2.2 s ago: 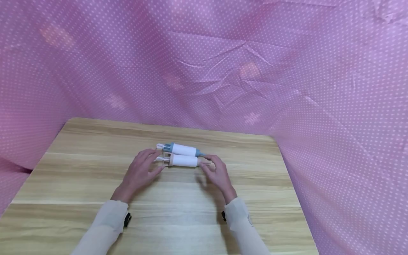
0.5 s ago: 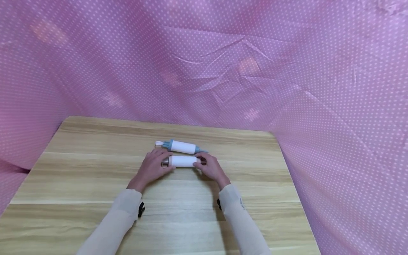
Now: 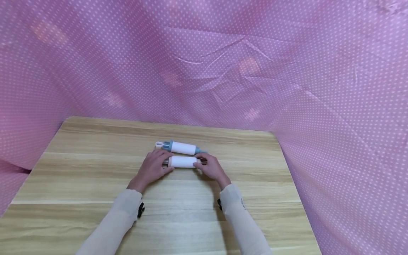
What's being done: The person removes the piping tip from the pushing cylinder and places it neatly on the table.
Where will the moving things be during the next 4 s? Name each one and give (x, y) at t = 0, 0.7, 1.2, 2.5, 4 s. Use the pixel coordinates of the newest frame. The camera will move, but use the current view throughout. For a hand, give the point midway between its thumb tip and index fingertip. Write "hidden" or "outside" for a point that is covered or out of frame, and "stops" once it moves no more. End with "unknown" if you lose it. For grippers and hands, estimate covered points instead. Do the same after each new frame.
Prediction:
white piping syringe with pink handle: (182, 162) (179, 162) (179, 164) (172, 165) (172, 164)
left hand: (171, 161) (167, 162) (167, 165) (160, 160) (160, 160)

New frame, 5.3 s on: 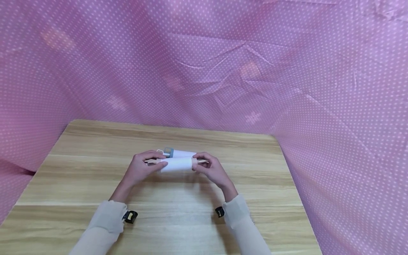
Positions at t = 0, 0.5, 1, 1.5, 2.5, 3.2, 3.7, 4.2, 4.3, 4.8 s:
white piping syringe with pink handle: (174, 165) (175, 166) (175, 166) (174, 166) (174, 167) (172, 166) (171, 168) (168, 168) (167, 167) (161, 170)
left hand: (163, 160) (163, 161) (164, 161) (163, 161) (162, 161) (162, 161) (163, 165) (160, 165) (159, 165) (153, 167)

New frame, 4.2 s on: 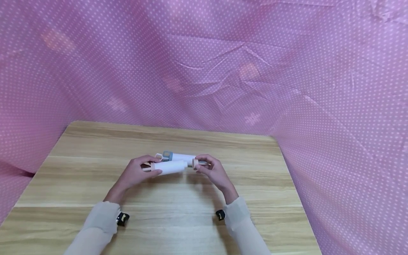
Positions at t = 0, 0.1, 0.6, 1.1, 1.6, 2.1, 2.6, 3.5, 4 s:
white piping syringe with pink handle: (167, 168) (166, 167) (160, 171) (158, 170) (158, 167) (159, 167) (163, 172) (174, 201) (174, 201)
left hand: (159, 166) (158, 166) (152, 168) (150, 168) (150, 166) (151, 166) (152, 165) (168, 159) (177, 161)

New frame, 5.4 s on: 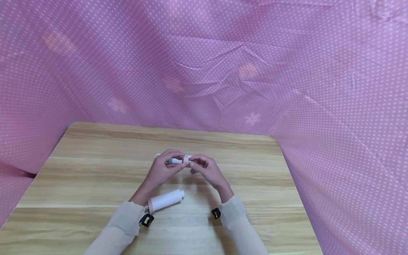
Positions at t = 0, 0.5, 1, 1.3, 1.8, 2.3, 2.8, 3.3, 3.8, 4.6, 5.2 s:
long thin pink piping tip: (192, 161) (191, 162) (190, 161) (191, 161) (190, 162) (181, 159) (180, 160) (179, 160) (179, 161) (180, 161) (182, 161)

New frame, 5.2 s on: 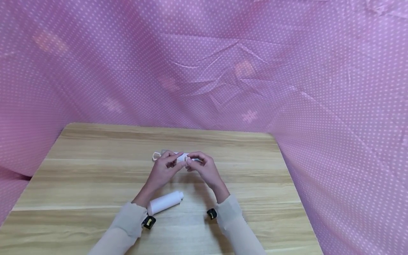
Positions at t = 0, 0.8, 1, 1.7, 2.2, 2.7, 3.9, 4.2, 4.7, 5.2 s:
pink screw collar ring: (188, 161) (191, 161) (196, 160) (205, 163) (209, 165) (211, 168) (212, 174) stops
long thin pink piping tip: (180, 162) (184, 162) (186, 163) (190, 164) (195, 166) (199, 169) (202, 176) stops
left hand: (182, 158) (182, 162) (181, 161) (183, 163) (188, 166) (192, 169) (196, 174) (196, 174) (192, 169) (178, 158)
right hand: (185, 159) (189, 159) (192, 158) (202, 160) (205, 162) (206, 166) (206, 173) (206, 174) (207, 171) (205, 162)

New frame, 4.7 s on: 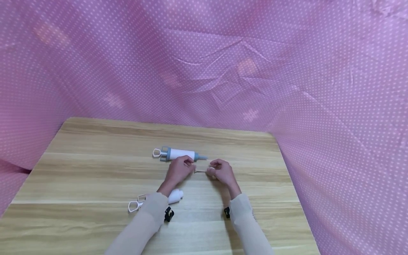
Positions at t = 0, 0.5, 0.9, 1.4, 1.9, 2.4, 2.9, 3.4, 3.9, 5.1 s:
left hand: (192, 164) (178, 153) (166, 147) (163, 149) (165, 148) (170, 149) (169, 149) (169, 147) (169, 145) (168, 157)
right hand: (206, 166) (205, 158) (201, 155) (196, 154) (193, 154) (192, 154) (193, 153) (195, 150) (197, 147) (196, 154)

